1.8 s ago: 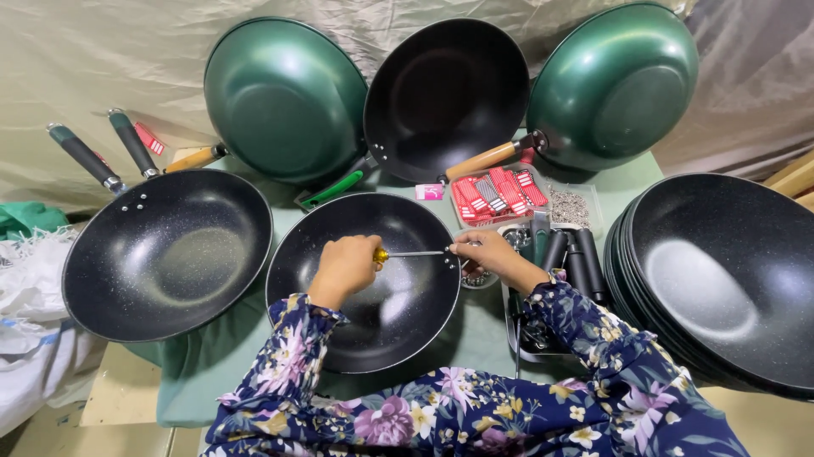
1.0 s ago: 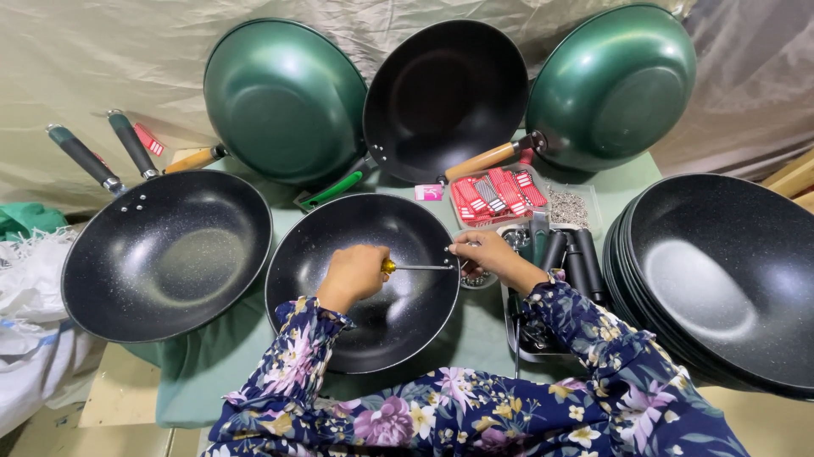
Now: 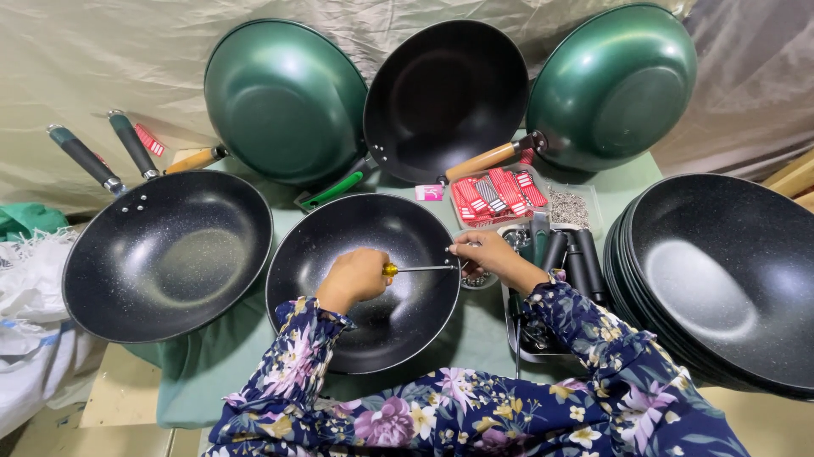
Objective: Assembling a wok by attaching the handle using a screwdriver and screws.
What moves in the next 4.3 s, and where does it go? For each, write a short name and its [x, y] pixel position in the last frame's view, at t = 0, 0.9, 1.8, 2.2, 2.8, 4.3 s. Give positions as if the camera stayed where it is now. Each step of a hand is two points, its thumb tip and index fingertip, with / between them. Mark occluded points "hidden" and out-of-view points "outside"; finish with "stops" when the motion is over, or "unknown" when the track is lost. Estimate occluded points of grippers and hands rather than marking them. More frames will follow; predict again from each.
yellow-handled screwdriver: [394, 269] [396, 267] [396, 266] [397, 261] [419, 241] [489, 313]
left hand: [388, 281]/[383, 273] [394, 278]/[386, 268] [392, 276]/[386, 260] [389, 273]/[388, 251] [427, 249]/[416, 250] [500, 328]/[484, 308]
right hand: [452, 248]/[452, 247] [452, 249]/[452, 246] [453, 249]/[453, 246] [453, 248]/[453, 242] [484, 239]/[483, 227] [524, 266]/[521, 261]

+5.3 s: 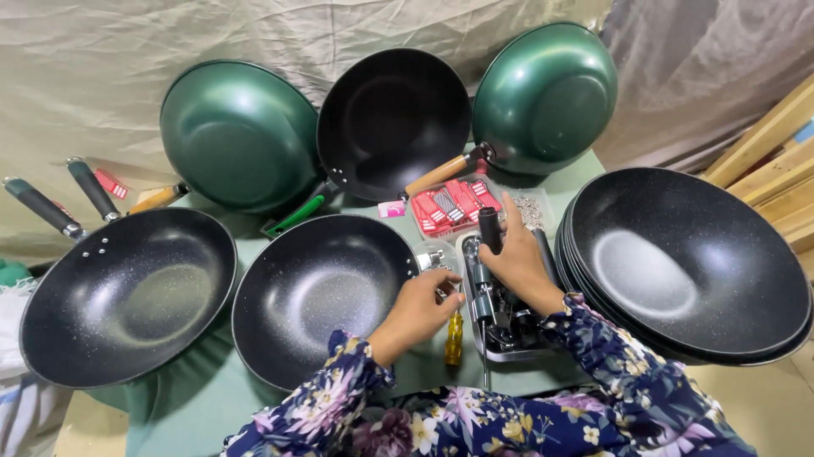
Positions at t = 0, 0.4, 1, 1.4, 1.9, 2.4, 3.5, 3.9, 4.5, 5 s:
black cylindrical wok handle: [491, 231] [444, 242] [433, 239] [410, 243] [416, 249] [425, 254] [419, 239] [425, 247] [444, 234] [427, 235]
left hand: [460, 295]/[461, 280] [429, 271]/[418, 243] [418, 258]/[415, 238] [419, 247]/[406, 221] [426, 257]/[421, 233] [435, 265]/[430, 240] [386, 234]/[394, 243] [408, 254]/[413, 253] [422, 261]/[424, 265] [402, 240]/[393, 231]
right hand: [482, 250]/[507, 195] [434, 259]/[443, 202] [428, 250]/[444, 210] [412, 282]/[405, 255] [409, 274]/[410, 255] [421, 263]/[419, 241] [424, 252]/[435, 221] [419, 257]/[430, 228] [450, 219]/[462, 211] [441, 233]/[448, 219]

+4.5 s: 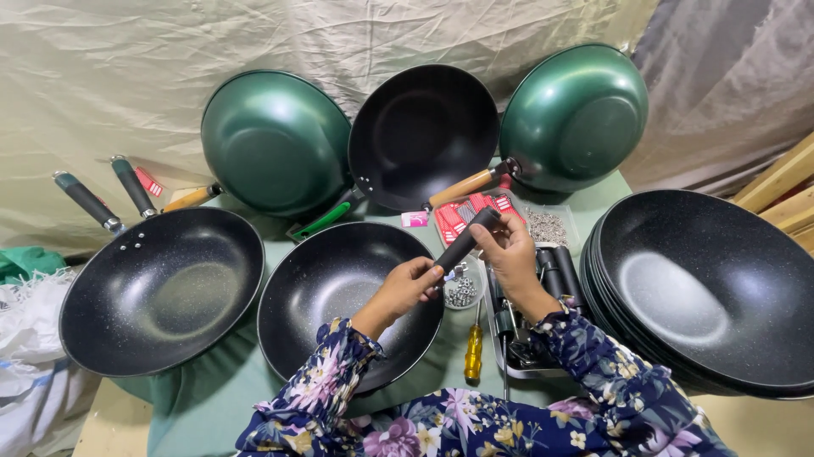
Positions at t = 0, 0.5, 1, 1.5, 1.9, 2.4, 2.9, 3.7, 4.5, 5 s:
black cylindrical wok handle: [464, 242] [447, 243] [449, 253] [494, 241] [499, 241] [498, 243] [493, 246] [495, 265] stops
left hand: [441, 269]/[443, 272] [423, 247]/[414, 238] [446, 253]/[433, 242] [449, 271]/[443, 253] [462, 287]/[461, 262] [460, 288]/[458, 266] [470, 287]/[464, 267] [457, 289]/[454, 271] stops
right hand: [472, 228]/[484, 221] [461, 242]/[469, 228] [441, 271]/[444, 242] [478, 251]/[484, 231] [481, 251]/[490, 232] [483, 256]/[491, 236] [484, 260]/[486, 238] [505, 275]/[487, 260] [496, 276]/[480, 257] [505, 274]/[484, 259]

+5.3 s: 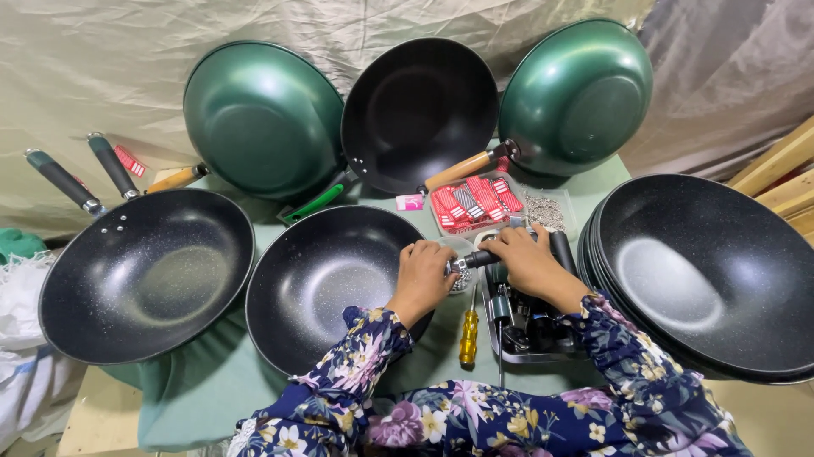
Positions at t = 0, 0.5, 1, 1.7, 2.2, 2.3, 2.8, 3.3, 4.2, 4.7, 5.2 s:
right hand: [506, 261]/[486, 249] [502, 264]/[483, 249] [490, 272]/[480, 252] [491, 271]/[481, 252] [483, 273]/[473, 254] [489, 270]/[479, 252] [482, 274]/[472, 254] [494, 270]/[484, 251] [483, 273]/[473, 254] [494, 270]/[484, 251] [481, 274]/[472, 255]

